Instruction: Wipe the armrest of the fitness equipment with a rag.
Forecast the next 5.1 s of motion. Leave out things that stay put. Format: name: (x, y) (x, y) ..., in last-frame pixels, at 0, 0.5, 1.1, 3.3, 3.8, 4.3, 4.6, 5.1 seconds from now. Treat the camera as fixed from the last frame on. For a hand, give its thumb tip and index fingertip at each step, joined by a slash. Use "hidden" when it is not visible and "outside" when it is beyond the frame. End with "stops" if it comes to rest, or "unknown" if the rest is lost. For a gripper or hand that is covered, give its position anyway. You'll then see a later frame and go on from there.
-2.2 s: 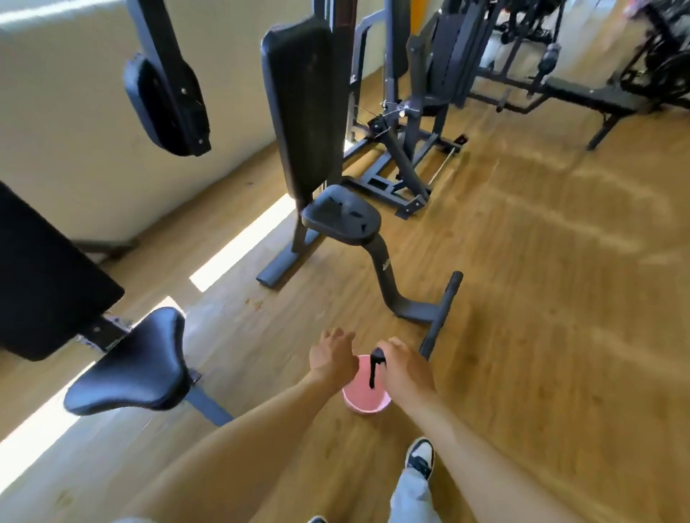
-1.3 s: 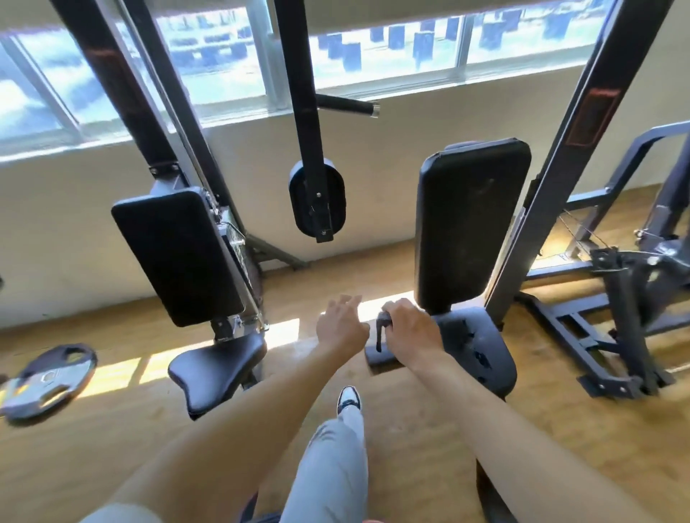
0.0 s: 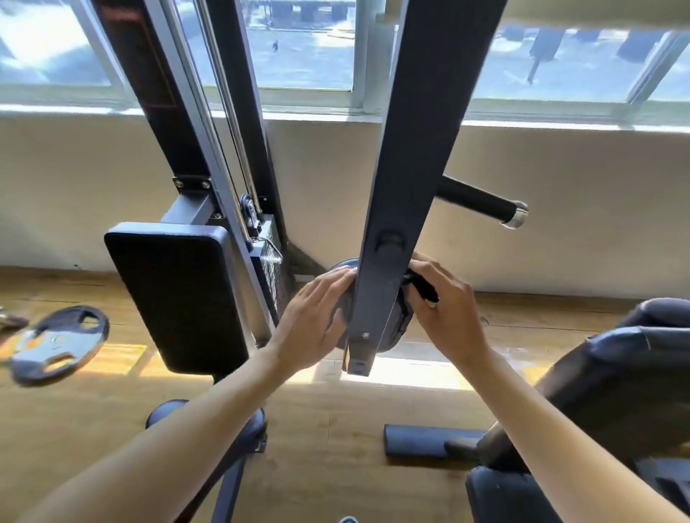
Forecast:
dark gray rag: (420, 283) (471, 309) (368, 295) hidden (467, 288) (458, 300) (454, 318) (538, 312)
left hand: (344, 304)/(352, 269) (381, 319)/(394, 289) (354, 310)/(378, 278) (443, 275)/(452, 286) (462, 283)/(479, 282) (451, 290)/(470, 294) (454, 307)/(470, 315) (539, 297)/(564, 311)
right hand: (409, 283)/(404, 261) (472, 319)/(483, 294) (365, 313)/(365, 298) (456, 234)/(490, 194) (460, 199)/(504, 181) (466, 218)/(500, 187) (486, 222)/(523, 191) (510, 212)/(559, 196)

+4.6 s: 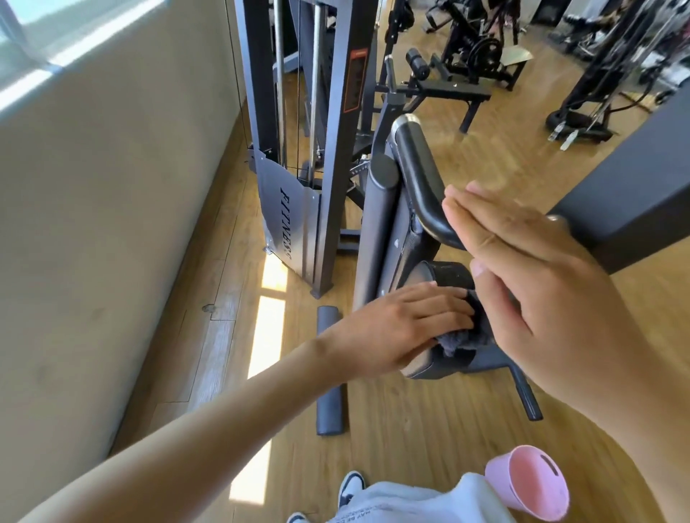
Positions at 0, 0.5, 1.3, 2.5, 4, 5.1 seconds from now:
dark gray rag: (464, 329) (445, 251) (454, 330) (429, 373) (437, 396) (372, 371)
left hand: (440, 327)/(461, 311) (427, 244)/(443, 233) (421, 320)/(443, 320) (401, 355)/(438, 359) (391, 378)/(428, 374) (339, 373)/(373, 357)
right hand: (486, 254)/(456, 198) (451, 224)/(460, 172) (425, 249)/(466, 198) (391, 225)/(434, 206) (397, 252)/(411, 221) (400, 225)/(431, 193)

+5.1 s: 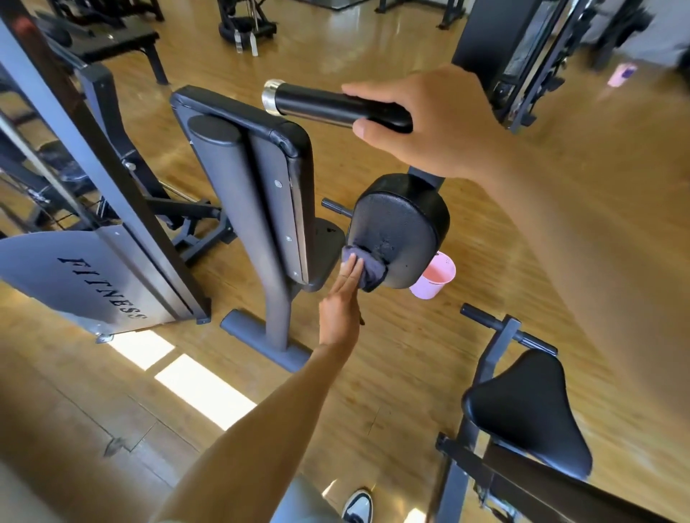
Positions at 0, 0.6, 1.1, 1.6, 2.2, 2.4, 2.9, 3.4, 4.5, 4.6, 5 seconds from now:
dark gray rag: (365, 266) (371, 268) (378, 265) (402, 228) (399, 244) (371, 277) (386, 285) (417, 247) (379, 168) (397, 188) (407, 204)
left hand: (346, 294)/(359, 257) (361, 292)/(371, 261) (368, 293)/(384, 279) (392, 251)/(408, 229) (386, 269)/(398, 246) (367, 293)/(372, 269) (370, 310)/(388, 283) (385, 279)/(413, 251) (352, 178)/(376, 150) (363, 198)/(398, 171) (419, 201)/(415, 198)
right hand: (362, 111)/(350, 79) (359, 114)/(352, 79) (357, 106)/(350, 81) (357, 104)/(350, 80) (348, 104)/(339, 69) (351, 106)/(341, 71) (349, 103)/(341, 69) (353, 99)/(346, 70) (363, 112)/(357, 87) (368, 113)/(364, 91) (381, 127)/(377, 106)

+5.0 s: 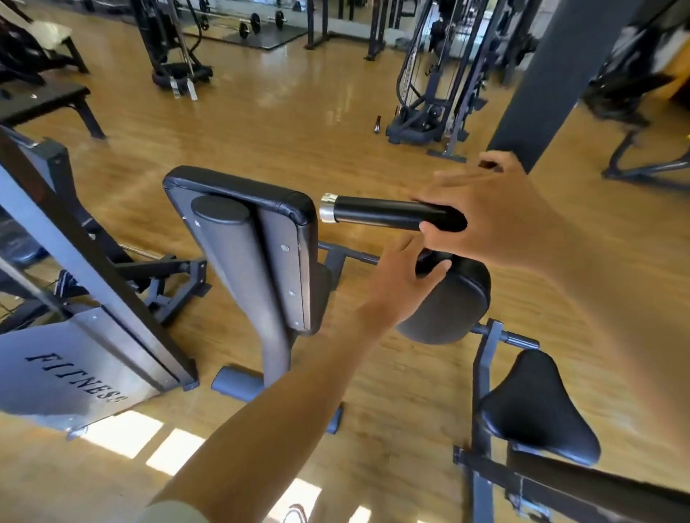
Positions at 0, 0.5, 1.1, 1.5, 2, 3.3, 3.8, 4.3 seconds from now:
dark gray rag: (431, 262) (419, 266) (431, 263) (389, 313) (396, 295) hidden (465, 280) (466, 288)
left hand: (444, 260)/(435, 255) (415, 283)/(411, 278) (410, 272)/(427, 254) (382, 323)/(390, 293) (388, 302)/(394, 275) unknown
right hand: (424, 216)/(406, 190) (422, 216)/(408, 193) (386, 215)/(395, 193) (390, 204)/(392, 189) (388, 208)/(391, 176) unknown

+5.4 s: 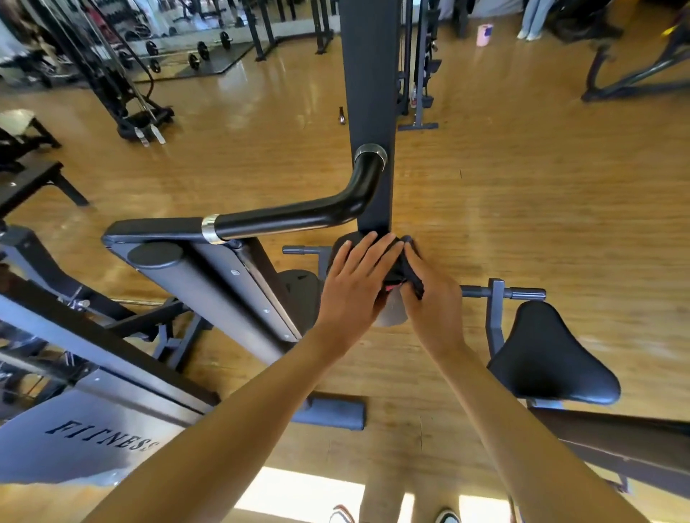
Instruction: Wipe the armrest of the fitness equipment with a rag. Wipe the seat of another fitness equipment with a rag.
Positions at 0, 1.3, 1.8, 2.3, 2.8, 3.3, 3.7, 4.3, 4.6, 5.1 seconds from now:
dark gray rag: (405, 270) (414, 288) (420, 287) (423, 293) (498, 288) (532, 279) (499, 238) (430, 201) (393, 179) (330, 213)
left hand: (385, 285)/(392, 239) (368, 284)/(391, 248) (369, 296)/(395, 248) (396, 289)/(401, 252) (479, 284)/(466, 246) (498, 278)/(478, 255) (474, 245)/(456, 233) (412, 216)/(397, 213) (378, 201)/(362, 202) (325, 231)/(311, 235)
right hand: (411, 283)/(410, 241) (421, 299)/(425, 265) (427, 297)/(429, 263) (433, 306)/(431, 272) (515, 296)/(502, 294) (550, 291)/(541, 285) (514, 245)/(500, 241) (438, 202)/(432, 205) (398, 176)/(398, 180) (333, 207)/(327, 211)

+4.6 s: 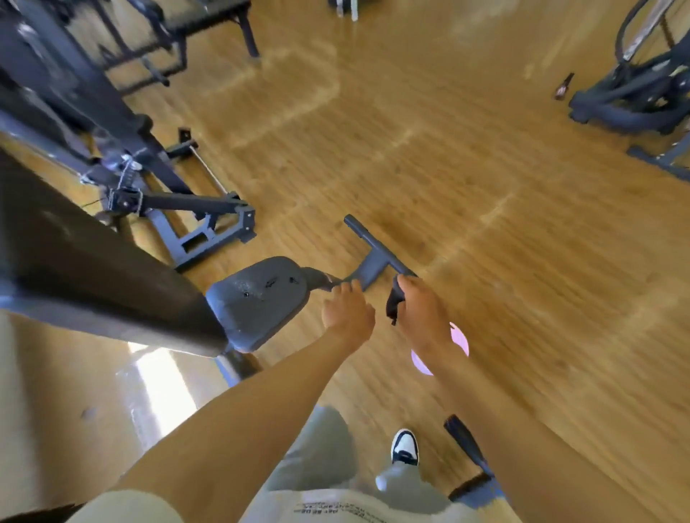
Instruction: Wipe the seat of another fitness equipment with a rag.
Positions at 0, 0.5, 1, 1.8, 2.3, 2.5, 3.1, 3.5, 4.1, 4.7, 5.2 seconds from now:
dark gray rag: (395, 300) (326, 257) (280, 256) (282, 270) (269, 265) (280, 265) (276, 268) (279, 270) (296, 277) (287, 276) (293, 280)
left hand: (368, 303)/(352, 284) (307, 272)/(293, 264) (277, 282)/(264, 280) (299, 281)/(264, 305) (300, 281)/(264, 305) (300, 283)/(264, 305) (302, 284)/(265, 306) (302, 283)/(267, 309) (301, 287)/(270, 307) (301, 287)/(277, 314) (312, 282)/(283, 293)
right hand: (409, 300)/(398, 310) (335, 252)/(327, 251) (285, 249)/(275, 249) (296, 265)/(281, 268) (276, 255)/(265, 263) (290, 257)/(277, 263) (285, 259)/(271, 266) (285, 260)/(274, 268) (302, 268)/(291, 275) (293, 267)/(284, 275) (303, 277)/(280, 280)

